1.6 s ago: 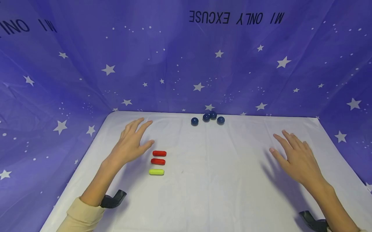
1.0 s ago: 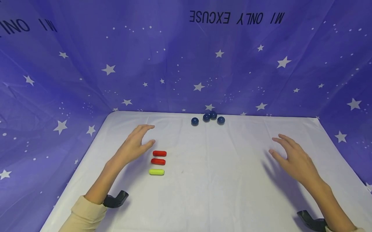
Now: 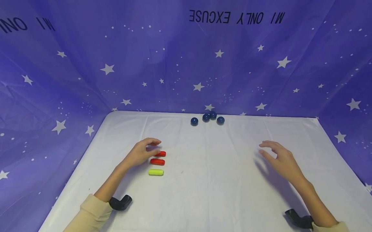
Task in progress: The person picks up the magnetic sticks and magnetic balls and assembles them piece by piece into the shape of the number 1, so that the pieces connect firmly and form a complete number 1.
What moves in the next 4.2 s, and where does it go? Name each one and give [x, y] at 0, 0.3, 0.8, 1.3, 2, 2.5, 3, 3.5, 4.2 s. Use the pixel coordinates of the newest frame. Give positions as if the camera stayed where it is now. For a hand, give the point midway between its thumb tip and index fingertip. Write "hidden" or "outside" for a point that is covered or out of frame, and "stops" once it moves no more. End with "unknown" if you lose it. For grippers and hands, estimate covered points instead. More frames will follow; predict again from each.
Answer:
left hand: [158, 147] [159, 151] [161, 154] stops
right hand: [260, 149] [259, 150] [256, 148] [246, 142] [230, 131] [226, 125] [224, 120] stops

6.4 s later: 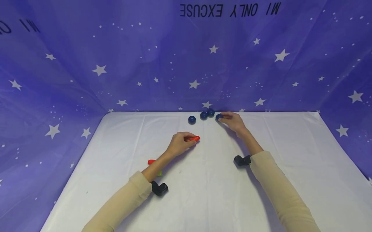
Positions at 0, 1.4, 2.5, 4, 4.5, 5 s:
red magnetic stick: [194, 139] [207, 132] [209, 130] stops
dark blue magnetic ball: [219, 118] [219, 118] [218, 120] [214, 124] stops
left hand: [195, 140] [208, 133] stops
right hand: [220, 117] [220, 117] [218, 119] [215, 124] stops

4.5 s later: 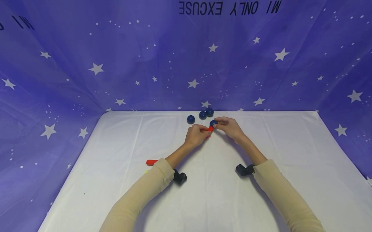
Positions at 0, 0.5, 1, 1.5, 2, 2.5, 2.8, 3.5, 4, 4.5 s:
red magnetic stick: [209, 130] [210, 130] [210, 130] [212, 133] [220, 132] [224, 129] stops
dark blue magnetic ball: [213, 124] [213, 124] [213, 124] [215, 125] [222, 123] [225, 120] stops
left hand: [209, 131] [209, 131] [209, 132] [208, 132] [196, 128] [189, 126] [186, 123] [188, 120] stops
right hand: [213, 123] [213, 124] [213, 124] [216, 124] [223, 123] [226, 119] stops

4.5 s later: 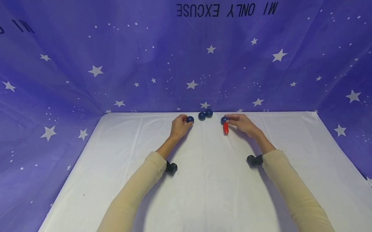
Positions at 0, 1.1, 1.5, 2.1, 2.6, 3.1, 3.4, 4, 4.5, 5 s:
dark blue magnetic ball: [190, 120] [190, 121] [191, 121] [197, 124] [204, 127] [212, 131] [219, 134] [225, 138] stops
left hand: [189, 120] [189, 120] [190, 121] [196, 124] [203, 127] [211, 131] [218, 135] [224, 139] stops

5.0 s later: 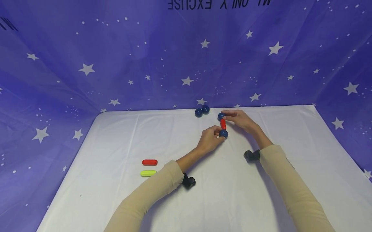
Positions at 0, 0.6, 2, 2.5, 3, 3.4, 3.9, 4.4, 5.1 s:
left hand: [223, 134] [224, 134] [224, 134] [224, 134] [224, 134] [225, 134] [224, 134] [214, 130] [184, 128]
right hand: [222, 116] [222, 115] [222, 115] [226, 118] [227, 130] [227, 133] stops

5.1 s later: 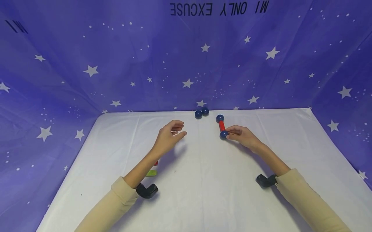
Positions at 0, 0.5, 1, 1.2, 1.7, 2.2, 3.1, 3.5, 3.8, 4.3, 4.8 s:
red magnetic stick: [156, 164] [156, 164] [156, 164] [156, 164] [156, 164] [151, 163] [154, 160] [161, 155] [167, 152] [177, 148] [194, 147]
left hand: [184, 129] [159, 140] [147, 153] [147, 155] [149, 158] [150, 162] [154, 160] [160, 157] [167, 153] [177, 149] [193, 147]

